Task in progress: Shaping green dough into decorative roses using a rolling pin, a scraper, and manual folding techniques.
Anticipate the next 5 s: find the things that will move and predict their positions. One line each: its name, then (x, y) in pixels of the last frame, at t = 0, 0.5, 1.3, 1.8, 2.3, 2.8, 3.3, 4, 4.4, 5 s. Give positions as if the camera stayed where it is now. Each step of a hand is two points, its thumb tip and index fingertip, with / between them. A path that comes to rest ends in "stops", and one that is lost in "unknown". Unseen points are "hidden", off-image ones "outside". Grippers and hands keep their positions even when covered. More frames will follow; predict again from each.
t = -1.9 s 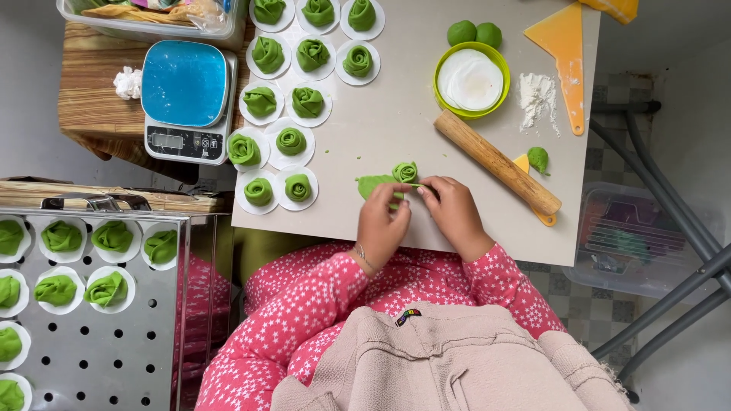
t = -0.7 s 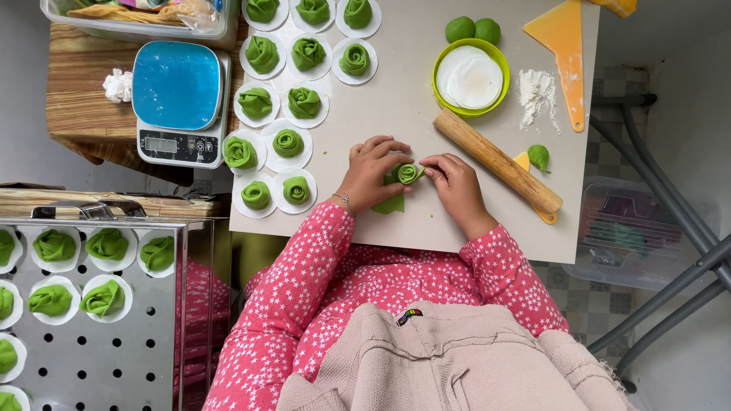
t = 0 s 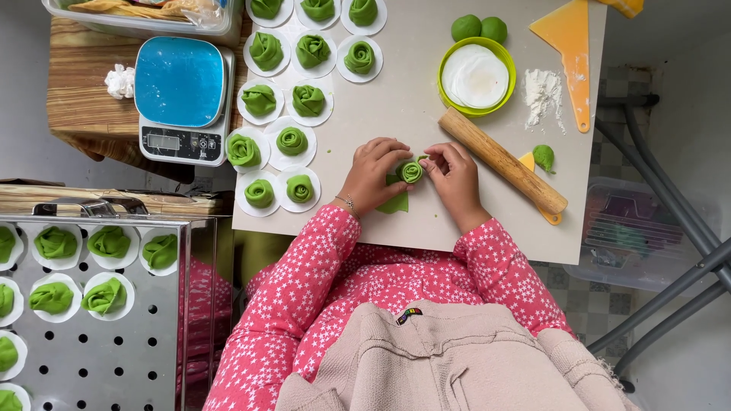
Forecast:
left hand: (409, 184)/(411, 156) (409, 185)/(409, 152) (415, 187)/(410, 152) (409, 172)/(411, 158) (402, 159)/(408, 156) (400, 160)/(406, 162) (389, 158)/(396, 148) (401, 177)/(404, 165) (404, 177)/(408, 158) (404, 179)/(408, 160)
right hand: (420, 159)/(427, 153) (427, 162)/(419, 160) (428, 176)/(424, 151) (413, 185)/(417, 152) (409, 186)/(417, 149) (407, 188)/(418, 148) stops

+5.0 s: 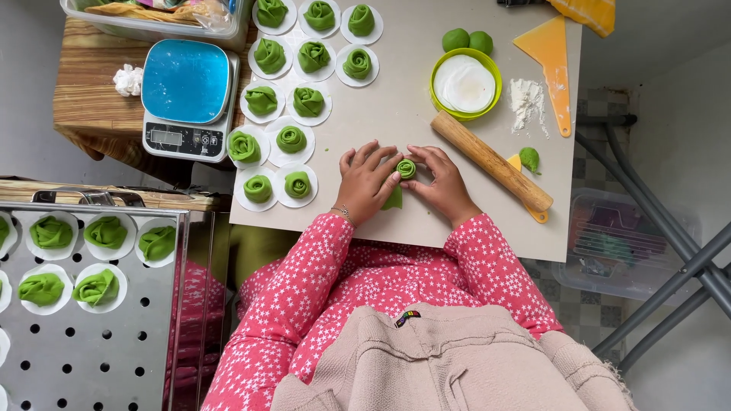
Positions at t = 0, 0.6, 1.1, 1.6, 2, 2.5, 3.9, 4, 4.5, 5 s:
left hand: (397, 174)/(401, 157) (398, 172)/(401, 157) (383, 163)/(390, 155) (359, 183)/(355, 168) (364, 180)/(359, 169) (365, 180)/(358, 169) (400, 191)/(393, 166) stops
right hand: (399, 186)/(407, 149) (405, 182)/(416, 154) (417, 179)/(420, 159) (420, 196)/(420, 174) (420, 194)/(416, 179) (397, 224)/(388, 217) (405, 202)/(420, 167) stops

